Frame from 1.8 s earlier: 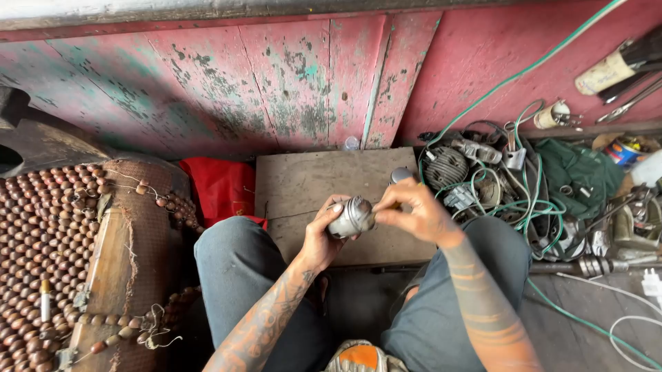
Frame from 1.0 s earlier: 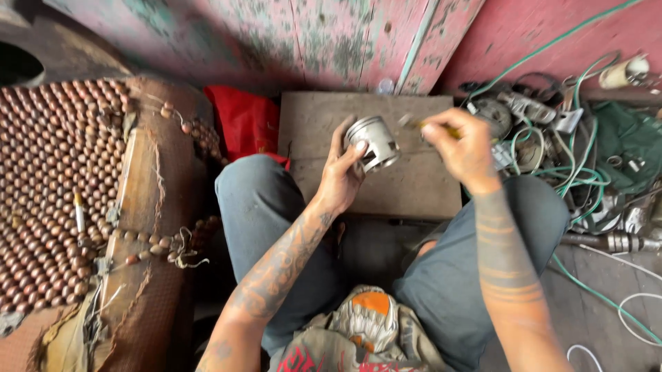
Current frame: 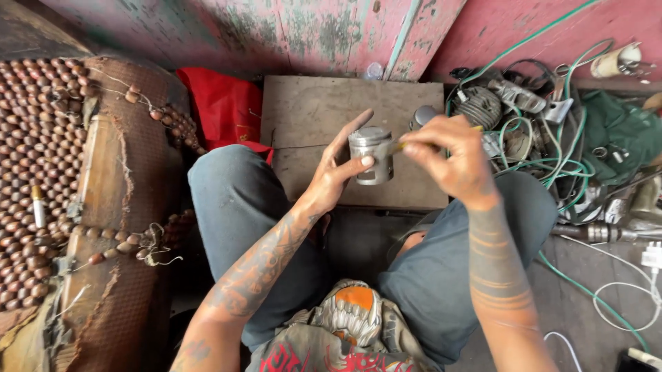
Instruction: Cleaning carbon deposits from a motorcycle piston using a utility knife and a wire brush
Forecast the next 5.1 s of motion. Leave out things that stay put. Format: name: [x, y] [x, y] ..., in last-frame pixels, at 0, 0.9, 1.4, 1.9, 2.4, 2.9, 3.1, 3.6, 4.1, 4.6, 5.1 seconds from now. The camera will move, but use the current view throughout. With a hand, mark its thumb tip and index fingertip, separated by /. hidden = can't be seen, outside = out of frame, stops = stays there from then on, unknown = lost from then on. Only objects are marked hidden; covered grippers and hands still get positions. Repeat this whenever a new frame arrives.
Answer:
silver motorcycle piston: [371, 155] [368, 149] [365, 148] [364, 149] [361, 150] [374, 150] [383, 148] [381, 130] [396, 121] [375, 126] [370, 126]
yellow-handled wire brush: [426, 141] [437, 139] [427, 145] [419, 149] [420, 151] [428, 151] [443, 139] [435, 120] [435, 118] [418, 125] [413, 129]
left hand: [367, 158]/[362, 108] [359, 142]/[362, 112] [346, 133]/[363, 114] [348, 136]/[358, 115] [349, 141]/[355, 117] [372, 162]/[369, 122] [382, 160]/[377, 123] [387, 137]/[378, 114] [416, 124]/[387, 106] [385, 128]/[367, 112] [371, 110]/[378, 112]
right hand: [402, 145]/[400, 141] [399, 141]/[398, 136] [395, 145]/[388, 146] [388, 150]/[384, 149] [386, 150]/[382, 150] [394, 147]/[393, 146] [411, 136]/[408, 136] [408, 118]/[407, 120] [418, 115]/[415, 115] [404, 123]/[403, 122] [395, 126]/[395, 127]

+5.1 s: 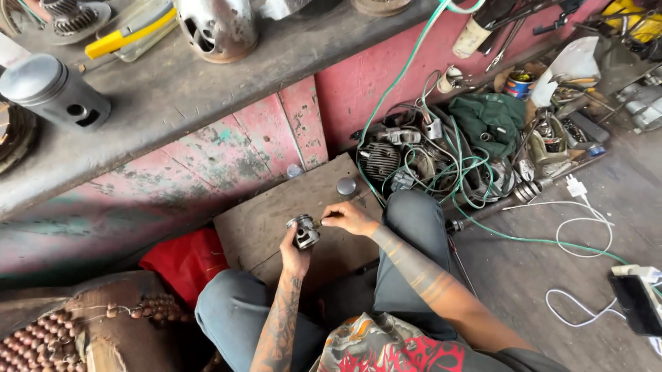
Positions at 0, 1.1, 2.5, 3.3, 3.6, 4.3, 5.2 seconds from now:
yellow-handled wire brush: [335, 216] [334, 213] [335, 211] [334, 215] [334, 223] [331, 213] [388, 127]
left hand: [298, 222]/[305, 218] [303, 226]/[311, 225] [309, 221]/[318, 223] [307, 221]/[317, 225] [300, 221]/[312, 224] [304, 222]/[317, 224] [303, 226]/[313, 229]
right hand: [321, 222]/[322, 221] [319, 220]/[320, 216] [324, 216]/[324, 213] [322, 219]/[323, 217] [323, 229]/[324, 226] [321, 218]/[322, 216] [391, 128]/[387, 131]

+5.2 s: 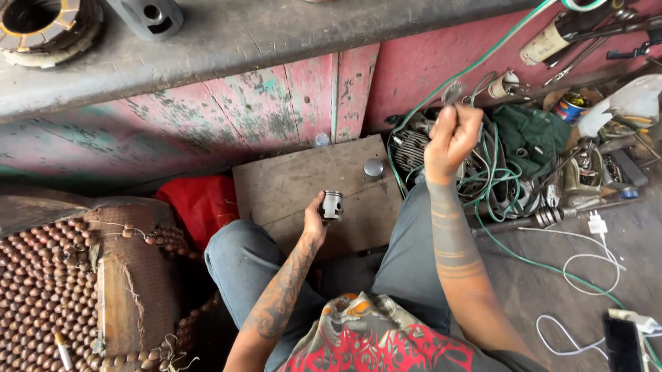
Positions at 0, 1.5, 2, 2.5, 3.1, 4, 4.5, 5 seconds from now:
silver motorcycle piston: [331, 205] [325, 207] [327, 208] [329, 208] [330, 209] [346, 226] [352, 238] [344, 247]
yellow-handled wire brush: [451, 109] [450, 261] [458, 269] [450, 265] [434, 267] [406, 219] [403, 246] [401, 240]
left hand: [322, 192]/[331, 198] [316, 194]/[325, 199] [318, 194]/[328, 199] [319, 194]/[328, 200] [321, 195]/[330, 199] [329, 218]/[342, 192] [336, 231]/[351, 204] [329, 238]/[345, 213]
right hand: [454, 110]/[448, 113] [466, 265]/[441, 258] [467, 272]/[451, 268] [459, 267]/[440, 263] [447, 267]/[422, 267] [381, 213]/[378, 209] [378, 244]/[376, 245] [384, 238]/[381, 237]

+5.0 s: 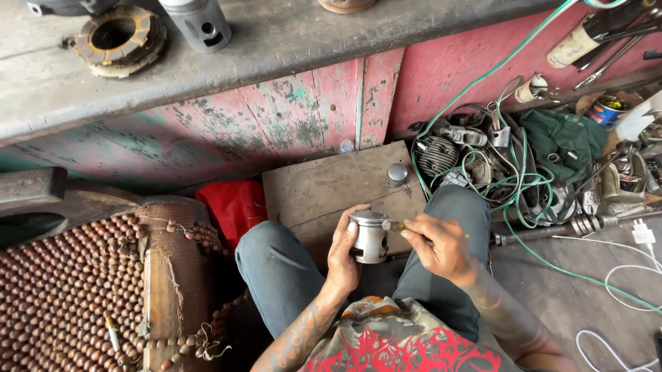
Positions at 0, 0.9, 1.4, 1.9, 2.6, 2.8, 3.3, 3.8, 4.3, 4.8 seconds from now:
silver motorcycle piston: [368, 237] [372, 237] [374, 235] [371, 238] [366, 231] [366, 231] [343, 227] [359, 232] [360, 245] [336, 236]
yellow-handled wire brush: [424, 230] [423, 249] [431, 246] [432, 229] [411, 240] [419, 230] [452, 200] [427, 219] [407, 230] [442, 219]
left hand: [354, 226]/[369, 205] [360, 227]/[373, 212] [362, 224]/[377, 209] [361, 227]/[376, 212] [352, 222]/[369, 205] [352, 219]/[367, 202] [323, 218]/[346, 196] [339, 220]/[364, 201] [338, 226]/[365, 202] [318, 227]/[343, 209]
right hand: [407, 229]/[404, 228] [389, 253]/[397, 259] [395, 247]/[407, 261] [393, 248]/[406, 262] [383, 249]/[386, 249] [385, 236]/[392, 241] [420, 201]/[422, 201] [395, 225]/[394, 223] [377, 245]/[378, 234] [428, 222]/[433, 216]

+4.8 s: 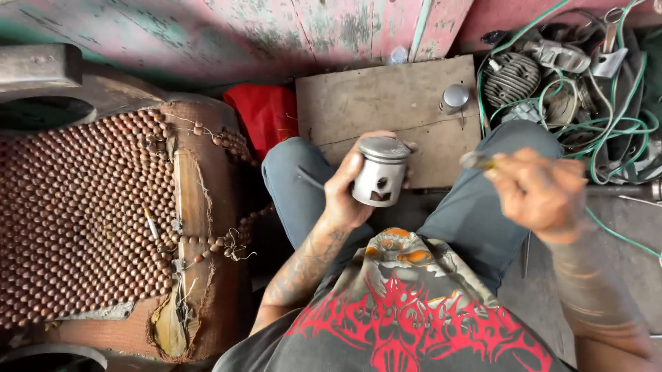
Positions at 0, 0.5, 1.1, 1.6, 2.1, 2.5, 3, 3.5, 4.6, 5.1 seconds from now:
silver motorcycle piston: [380, 170] [373, 182] [358, 176] [371, 180] [400, 185] [407, 179] [387, 179] [409, 175] [297, 177] [312, 185]
yellow-handled wire brush: [512, 167] [522, 161] [516, 140] [519, 153] [491, 179] [498, 172] [511, 177] [508, 171] [452, 171] [421, 153]
left hand: [360, 157]/[392, 139] [347, 164]/[382, 144] [327, 154]/[375, 134] [343, 161]/[385, 138] [378, 167]/[411, 147] [391, 158]/[422, 140] [357, 151]/[406, 139] [390, 153]/[423, 137] [265, 167]/[307, 143] [291, 177]/[320, 159]
right hand: [491, 168]/[501, 162] [498, 153]/[501, 152] [498, 137]/[502, 139] [483, 145]/[483, 144] [447, 175]/[445, 176] [463, 169]/[461, 168] [493, 183]/[501, 166] [457, 176]/[469, 168] [427, 164]/[430, 165] [401, 157]/[394, 153]

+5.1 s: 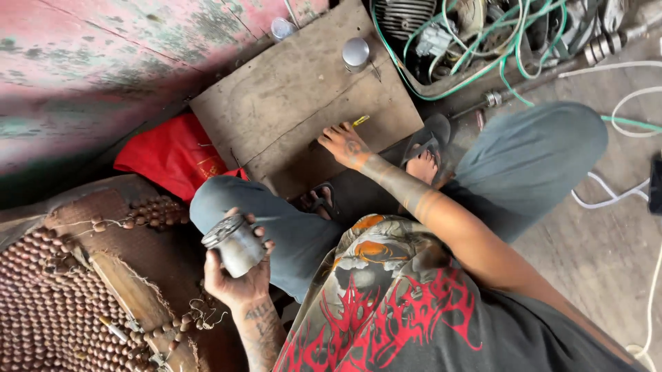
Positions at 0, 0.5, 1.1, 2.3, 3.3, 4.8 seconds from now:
silver motorcycle piston: [236, 245] [246, 227] [213, 237] outside [396, 215] [277, 217]
yellow-handled wire brush: [346, 129] [338, 138] [324, 152] [324, 152] [324, 152] hidden
yellow utility knife: hidden hidden hidden [302, 136] [447, 218] [348, 221]
left hand: [206, 254]/[233, 211] [218, 235]/[244, 191] [196, 258]/[204, 202] outside/[214, 330] [412, 228]/[388, 195] [280, 225]/[269, 204]
right hand: [331, 140]/[322, 139] [345, 138]/[337, 130] [286, 131]/[276, 129] [329, 230]/[280, 197] [444, 230]/[465, 204] [352, 234]/[349, 214]

